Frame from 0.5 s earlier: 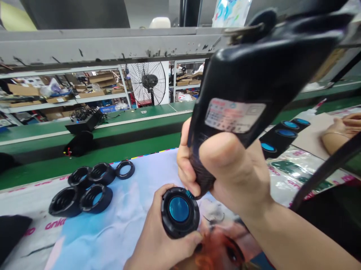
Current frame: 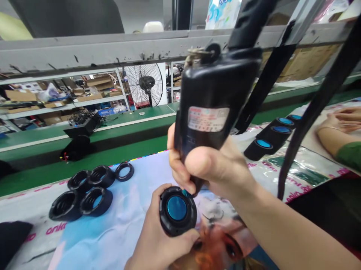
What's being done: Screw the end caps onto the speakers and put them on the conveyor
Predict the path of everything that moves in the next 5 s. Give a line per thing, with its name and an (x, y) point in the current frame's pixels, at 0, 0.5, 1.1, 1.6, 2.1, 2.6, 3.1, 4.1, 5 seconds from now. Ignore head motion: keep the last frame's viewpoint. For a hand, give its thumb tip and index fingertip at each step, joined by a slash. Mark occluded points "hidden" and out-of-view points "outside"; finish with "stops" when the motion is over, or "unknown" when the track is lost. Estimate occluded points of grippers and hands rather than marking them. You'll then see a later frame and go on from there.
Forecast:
black cylindrical speaker with blue ends: (178, 212) (177, 212) (176, 209) (166, 210) (171, 209) (176, 209) (177, 210) (178, 211) (176, 214)
black corded electric screwdriver: (206, 124) (229, 142) hidden hidden (187, 188) (233, 141) (264, 120) hidden (148, 137)
black ring end cap: (178, 211) (178, 211) (176, 207) (165, 207) (171, 207) (177, 207) (177, 208) (178, 210) (176, 212)
left hand: (195, 229)/(175, 190) (196, 232)/(170, 188) (208, 241)/(175, 186) (207, 235)/(181, 188) (204, 222)/(179, 178) (194, 229)/(170, 186) (195, 232)/(172, 187) (200, 236)/(176, 188) (205, 247)/(174, 191)

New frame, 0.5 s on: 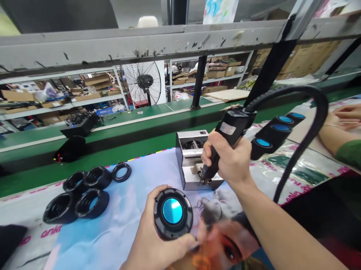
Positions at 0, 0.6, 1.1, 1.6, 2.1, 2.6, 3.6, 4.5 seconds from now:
black cylindrical speaker with blue ends: (173, 214) (171, 211) (161, 212) (167, 211) (172, 211) (172, 212) (173, 213) (171, 216)
black corded electric screwdriver: (225, 143) hidden hidden hidden (229, 141) (260, 119) hidden (132, 140)
black ring end cap: (173, 213) (172, 209) (160, 210) (166, 209) (173, 209) (173, 210) (174, 212) (171, 215)
left hand: (192, 235)/(166, 189) (203, 245)/(171, 187) (202, 239)/(177, 189) (200, 225)/(175, 179) (190, 233)/(166, 187) (190, 235)/(168, 188) (196, 240)/(172, 189) (199, 252)/(170, 192)

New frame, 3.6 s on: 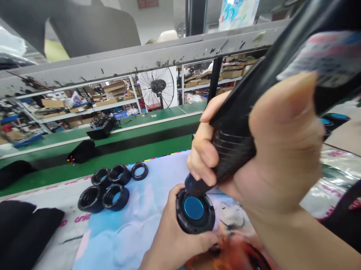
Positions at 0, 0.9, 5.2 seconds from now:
black cylindrical speaker with blue ends: (195, 211) (193, 213) (150, 235)
black corded electric screwdriver: hidden (175, 137) (166, 183)
black ring end cap: (139, 171) (139, 171) (160, 185)
left hand: (220, 238)/(192, 189) (226, 248)/(190, 191) (156, 259)/(136, 215)

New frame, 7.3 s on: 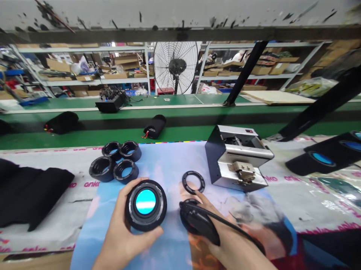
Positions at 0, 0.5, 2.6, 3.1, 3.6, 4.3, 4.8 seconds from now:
black cylindrical speaker with blue ends: (146, 205) (157, 209) hidden hidden (217, 204) (225, 204) (228, 204)
black corded electric screwdriver: (202, 224) (225, 213) (352, 178) (347, 137) (339, 142) hidden hidden
black ring end cap: (190, 214) (202, 207) hidden hidden (218, 203) (225, 203) (228, 203)
left hand: (158, 219)/(138, 181) (168, 227)/(150, 183) unknown
right hand: (204, 233)/(187, 206) (204, 224)/(201, 193) (331, 153)/(310, 151) (348, 119)/(303, 133) (342, 124)/(301, 146) unknown

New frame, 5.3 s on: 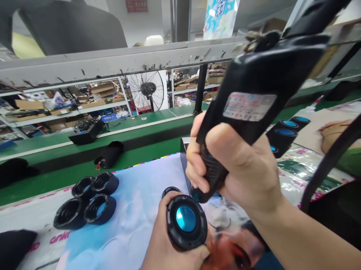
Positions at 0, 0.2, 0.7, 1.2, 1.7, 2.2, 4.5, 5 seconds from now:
black corded electric screwdriver: (243, 120) (222, 132) (280, 121) (228, 156) (229, 147) hidden hidden hidden

